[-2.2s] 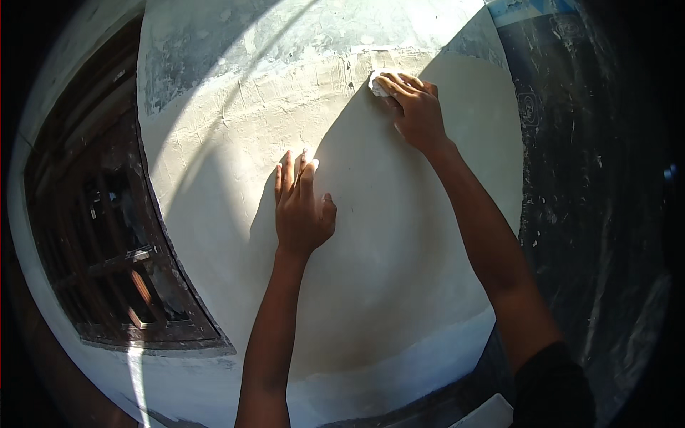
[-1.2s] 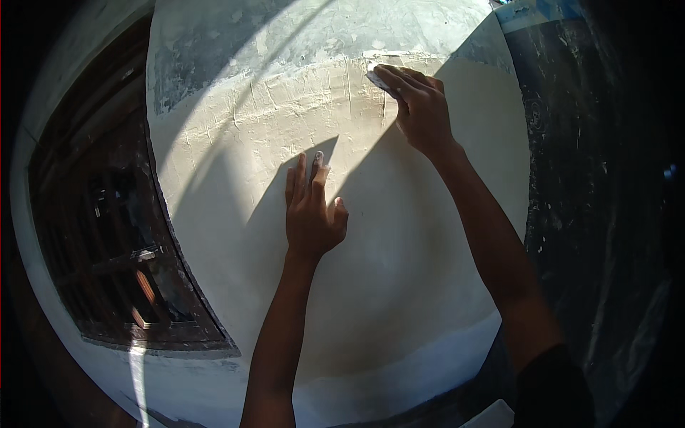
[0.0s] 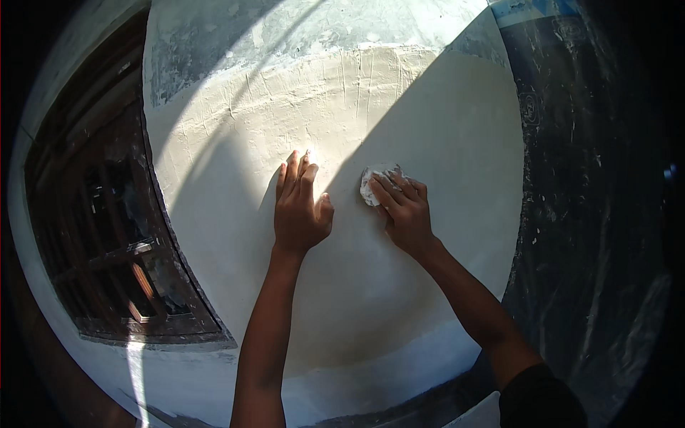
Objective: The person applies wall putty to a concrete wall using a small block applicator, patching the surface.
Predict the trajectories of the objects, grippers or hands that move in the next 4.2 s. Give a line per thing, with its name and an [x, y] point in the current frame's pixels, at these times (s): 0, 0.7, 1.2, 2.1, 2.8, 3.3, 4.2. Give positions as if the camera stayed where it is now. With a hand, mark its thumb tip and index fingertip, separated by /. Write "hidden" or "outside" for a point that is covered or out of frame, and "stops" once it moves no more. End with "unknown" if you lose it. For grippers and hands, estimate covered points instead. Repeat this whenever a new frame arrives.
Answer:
small putty-covered reddish block applicator: [378, 186] [354, 180] [326, 129] [364, 103] [375, 48] [393, 167] [394, 87]
left hand: [323, 197]/[315, 167] [320, 197]/[311, 165] [315, 196]/[293, 161] [313, 200]/[297, 169] stops
right hand: [379, 203]/[373, 181] [363, 194]/[348, 175] [332, 149]/[319, 125] [381, 119]/[359, 95] [386, 67]/[374, 44] [399, 185]/[392, 162] [399, 105]/[393, 80]

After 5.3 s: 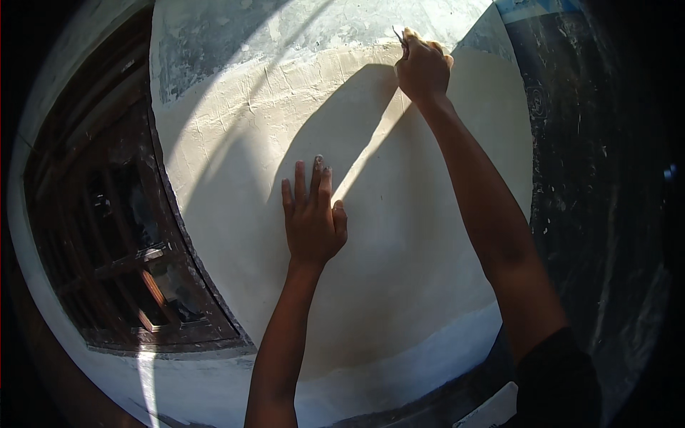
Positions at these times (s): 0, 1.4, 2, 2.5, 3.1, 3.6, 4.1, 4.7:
small putty-covered reddish block applicator: [406, 42] [398, 67] [431, 48] [386, 110] [404, 119] [405, 325] [372, 118] [455, 374]
left hand: [335, 204]/[325, 169] [336, 208]/[309, 174] [336, 220]/[310, 187] [328, 222]/[301, 191] [331, 229]/[305, 194] unknown
right hand: [397, 57]/[396, 33] [405, 93]/[397, 67] [436, 57]/[431, 38] [402, 126]/[385, 104] [420, 137]/[402, 114] [414, 336]/[397, 329] [380, 139]/[368, 114] [458, 376]/[456, 370]

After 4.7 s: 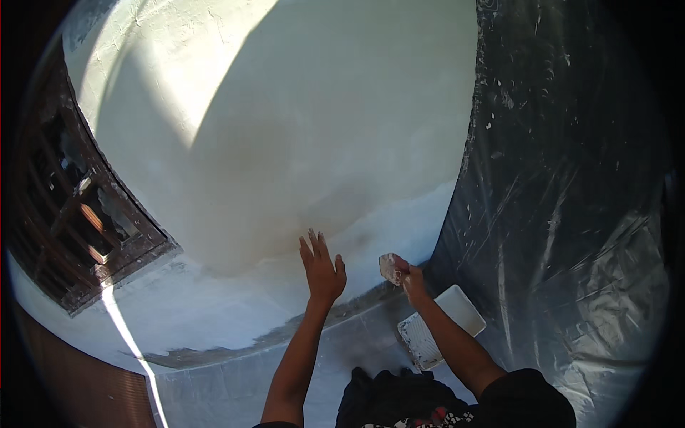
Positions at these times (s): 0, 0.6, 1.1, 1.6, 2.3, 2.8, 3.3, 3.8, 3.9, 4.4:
small putty-covered reddish block applicator: [392, 269] [449, 344] [461, 368] [459, 365] [458, 361] [460, 368] [463, 357] [436, 340] [432, 344] [414, 361]
left hand: [338, 255]/[319, 232] [408, 354]/[393, 351] [409, 363]/[396, 362] [403, 347]/[398, 348] [406, 345]/[404, 352] [404, 346]/[403, 354] [405, 346]/[405, 352] [401, 340]/[406, 341] [400, 340]/[406, 341] [396, 342]/[410, 345]
right hand: [395, 271]/[392, 264] [452, 344]/[450, 340] [461, 367]/[460, 366] [459, 365]/[458, 364] [457, 359]/[457, 362] [461, 367]/[460, 365] [463, 358]/[465, 352] [432, 347]/[433, 337] [428, 351]/[429, 340] [410, 364]/[413, 357]

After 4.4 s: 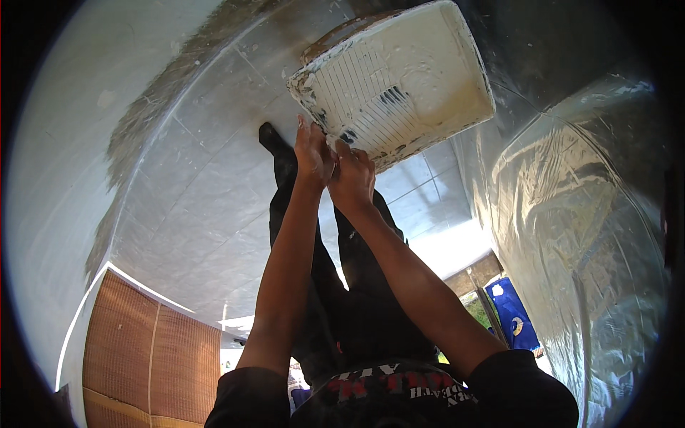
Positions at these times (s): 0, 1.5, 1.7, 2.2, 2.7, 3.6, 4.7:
small putty-covered reddish block applicator: [344, 151] [370, 137] [358, 151] [370, 149] [428, 103] hidden hidden
left hand: [300, 116]/[333, 109] [302, 110]/[333, 106] [309, 117]/[333, 116] [312, 115]/[328, 114] [273, 106]/[239, 56] unknown
right hand: [336, 159]/[340, 142] [374, 145]/[362, 128] [369, 153]/[361, 144] [379, 152]/[371, 139] [439, 120]/[426, 82] unknown

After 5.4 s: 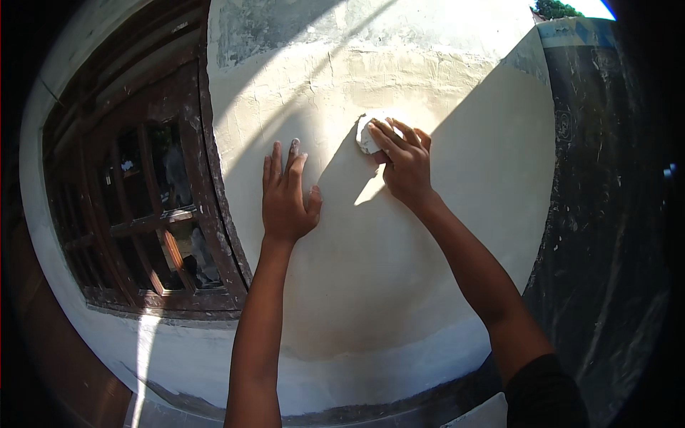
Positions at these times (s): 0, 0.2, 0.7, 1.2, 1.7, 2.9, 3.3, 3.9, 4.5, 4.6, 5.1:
small putty-covered reddish block applicator: [375, 135] [383, 190] [362, 129] [338, 53] [381, 171] [345, 175] [388, 67] [389, 255] [348, 105] [373, 72] [366, 254]
right hand: [381, 151]/[371, 127] [387, 199]/[380, 177] [368, 149]/[356, 125] [353, 69]/[335, 49] [386, 181]/[375, 159] [352, 192]/[343, 166] [398, 80]/[381, 56] [390, 264]/[385, 243] [363, 118]/[359, 87] [379, 96]/[376, 64] [371, 265]/[361, 244]

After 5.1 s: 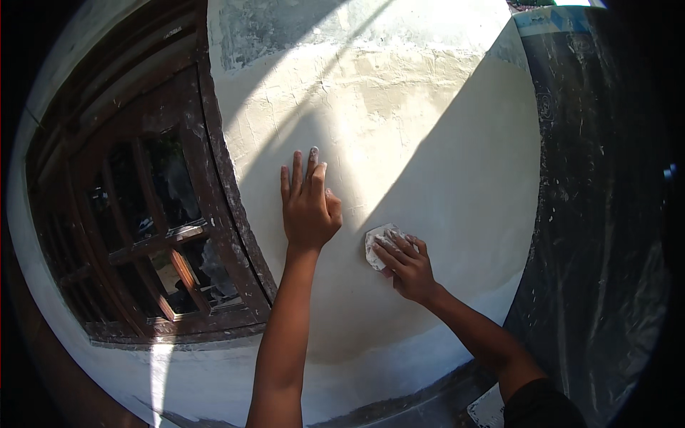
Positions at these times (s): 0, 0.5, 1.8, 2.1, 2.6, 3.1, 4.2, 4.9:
small putty-covered reddish block applicator: [382, 247] [379, 159] [514, 418] [500, 408] [499, 417] [491, 424] [493, 425] [515, 404]
left hand: [324, 193]/[322, 164] [321, 202]/[317, 173] outside outside [471, 427]/outside outside [472, 425]/outside [485, 409]/[475, 409]
right hand: [387, 257]/[378, 238] [384, 180]/[372, 157] [514, 420]/[512, 415] [500, 416]/[499, 405] [497, 424]/[498, 412] outside/[492, 416] outside/[492, 421] [519, 405]/[515, 400]

